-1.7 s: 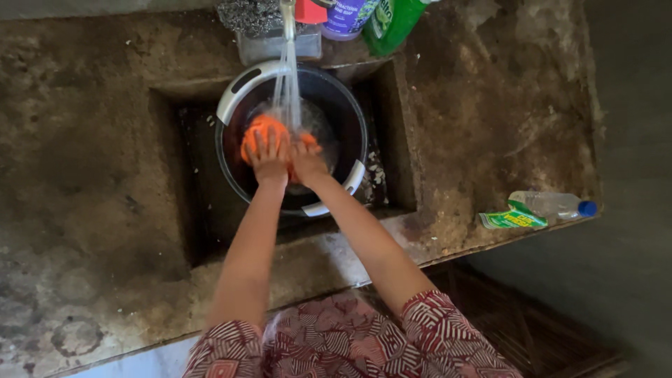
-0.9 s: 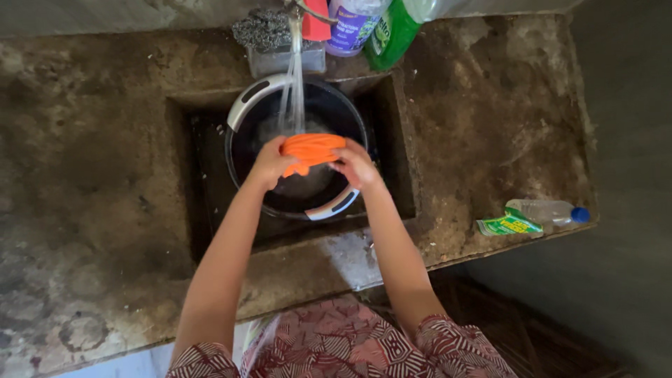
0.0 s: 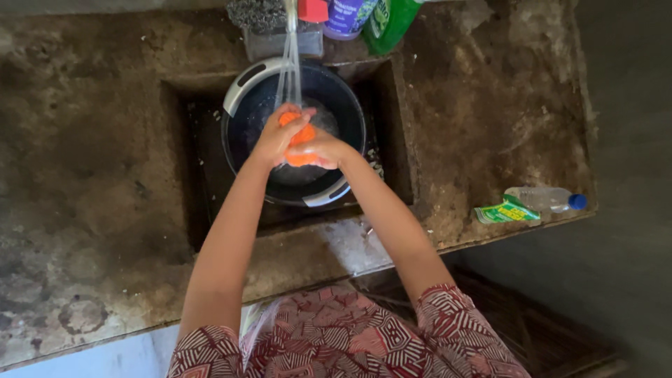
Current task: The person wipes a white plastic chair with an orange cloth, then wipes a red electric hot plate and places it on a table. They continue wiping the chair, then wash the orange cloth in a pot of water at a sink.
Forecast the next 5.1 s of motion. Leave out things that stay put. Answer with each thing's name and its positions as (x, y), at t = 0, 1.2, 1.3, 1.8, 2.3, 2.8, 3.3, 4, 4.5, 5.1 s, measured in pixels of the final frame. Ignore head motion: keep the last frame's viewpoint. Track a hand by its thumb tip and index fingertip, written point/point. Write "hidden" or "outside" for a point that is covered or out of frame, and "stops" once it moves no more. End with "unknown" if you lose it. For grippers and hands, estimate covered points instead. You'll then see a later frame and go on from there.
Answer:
orange cloth: (299, 140) (284, 117) (285, 116) (246, 181) (247, 190) (248, 185) (259, 188) (254, 196) (257, 195) (244, 196)
black basin with gray handles: (293, 132) (293, 132) (293, 132) (294, 133) (283, 143) (296, 124) (290, 124) (283, 132) (288, 135) (294, 141)
metal faucet lever: outside outside outside (293, 7) stops
left hand: (304, 120)/(300, 116) (285, 91)/(279, 78) (287, 91)/(282, 79) (246, 155)/(225, 144) (244, 167)/(243, 168) (237, 161)/(233, 154) (244, 164)/(242, 157) (238, 174)/(235, 167) (239, 172)/(236, 166) (225, 174)/(222, 167)
right hand: (292, 151)/(285, 134) (321, 44)/outside (313, 47)/outside (348, 127)/(358, 119) (335, 138)/(341, 129) (338, 155)/(345, 149) (344, 186)/(347, 185) (341, 182)/(345, 185) (347, 176)/(353, 178) (334, 183)/(336, 177)

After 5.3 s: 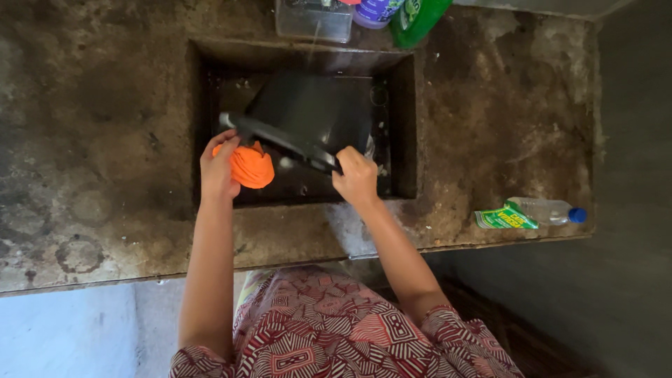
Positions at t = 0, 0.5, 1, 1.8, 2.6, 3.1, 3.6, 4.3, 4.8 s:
orange cloth: (251, 166) (255, 150) (288, 135) (268, 148) (137, 211) (137, 211) (137, 211) hidden hidden
black basin with gray handles: (302, 122) (311, 122) (295, 126) (271, 133) (100, 225) (100, 225) (100, 225) hidden hidden
left hand: (234, 139)/(234, 134) (229, 128)/(232, 127) (267, 124)/(264, 120) (215, 181)/(176, 160) (37, 271)/outside (140, 296)/(125, 283) outside outside outside
right hand: (338, 167)/(340, 160) (367, 143)/(372, 131) (353, 149)/(357, 133) (347, 158)/(354, 140) (209, 219)/(227, 216) (114, 309)/(128, 302) outside outside outside

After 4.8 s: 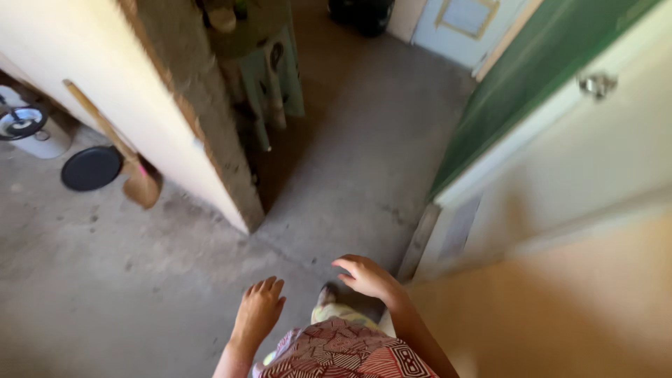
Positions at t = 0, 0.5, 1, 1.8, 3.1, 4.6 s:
left hand: (283, 299)/(280, 280) (304, 129)/(303, 125) (340, 2)/(341, 2) outside outside outside
right hand: (338, 275)/(332, 262) (356, 127)/(351, 123) (366, 14)/(365, 16) outside outside outside

